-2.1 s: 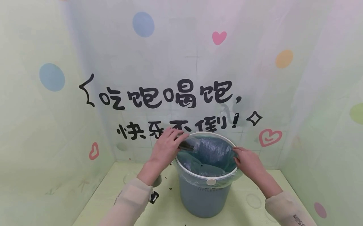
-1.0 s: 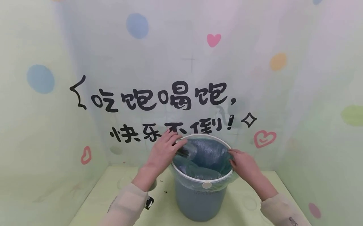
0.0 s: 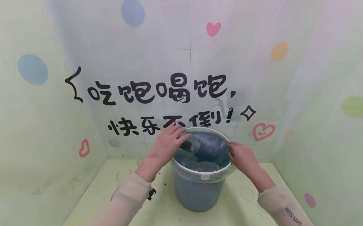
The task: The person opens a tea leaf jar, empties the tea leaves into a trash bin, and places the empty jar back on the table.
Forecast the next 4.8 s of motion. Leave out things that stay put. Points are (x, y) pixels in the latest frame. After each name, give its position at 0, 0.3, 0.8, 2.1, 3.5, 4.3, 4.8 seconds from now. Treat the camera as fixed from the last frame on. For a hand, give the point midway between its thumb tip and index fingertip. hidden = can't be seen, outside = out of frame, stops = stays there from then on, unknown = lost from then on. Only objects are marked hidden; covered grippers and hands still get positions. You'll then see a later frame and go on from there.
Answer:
left hand: (179, 135) (180, 135) (182, 136) (183, 137) (188, 135) (184, 136) (178, 134)

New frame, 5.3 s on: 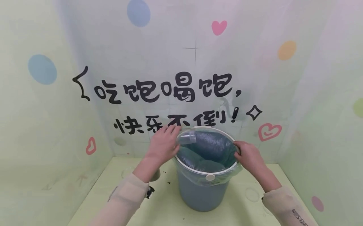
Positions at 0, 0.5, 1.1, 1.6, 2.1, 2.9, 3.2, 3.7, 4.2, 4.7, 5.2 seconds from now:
narrow clear tea jar: (184, 137) (168, 137) (158, 145) (151, 154) (146, 163) (142, 173) (140, 178) (138, 183) (136, 186) (133, 187) (130, 187)
left hand: (174, 135) (164, 137) (154, 145) (147, 154) (142, 163) (137, 175) (135, 179) (133, 184) (131, 188) (126, 188) (126, 179)

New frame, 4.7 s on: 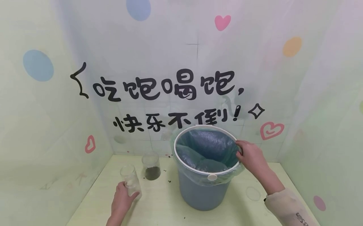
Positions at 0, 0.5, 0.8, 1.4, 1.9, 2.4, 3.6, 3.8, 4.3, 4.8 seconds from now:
clear round lid of the wide jar: (150, 159) (150, 159) (150, 159) (150, 159) (150, 159) (150, 159) (152, 161) (153, 161) (155, 162) (157, 163)
left hand: (126, 187) (126, 178) (129, 172) (138, 165) (144, 163) (147, 162) (146, 163) (146, 164) (148, 165) (151, 167)

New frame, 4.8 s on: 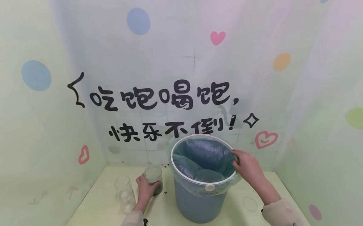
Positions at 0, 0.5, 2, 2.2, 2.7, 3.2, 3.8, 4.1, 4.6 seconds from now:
wide clear tea jar: (154, 181) (155, 182) (150, 168) (150, 165) (153, 158) (165, 150) (174, 151) stops
clear round lid of the wide jar: (153, 173) (154, 173) (151, 159) (151, 155) (155, 148) (171, 143) (182, 145) stops
left hand: (147, 177) (148, 177) (145, 163) (145, 160) (148, 152) (162, 145) (174, 146) stops
right hand: (228, 157) (228, 157) (227, 156) (226, 155) (212, 148) (189, 143) (176, 137) (176, 138) (174, 140)

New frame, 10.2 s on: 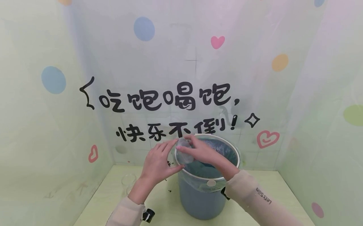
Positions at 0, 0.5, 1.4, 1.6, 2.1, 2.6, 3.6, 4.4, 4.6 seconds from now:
clear round lid of the wide jar: (184, 151) (185, 151) (184, 152) (184, 152) (183, 152) (184, 153) (186, 152) (194, 149) (197, 149)
right hand: (176, 142) (176, 144) (176, 142) (175, 144) (174, 149) (171, 146) (176, 146) (184, 144) (187, 144)

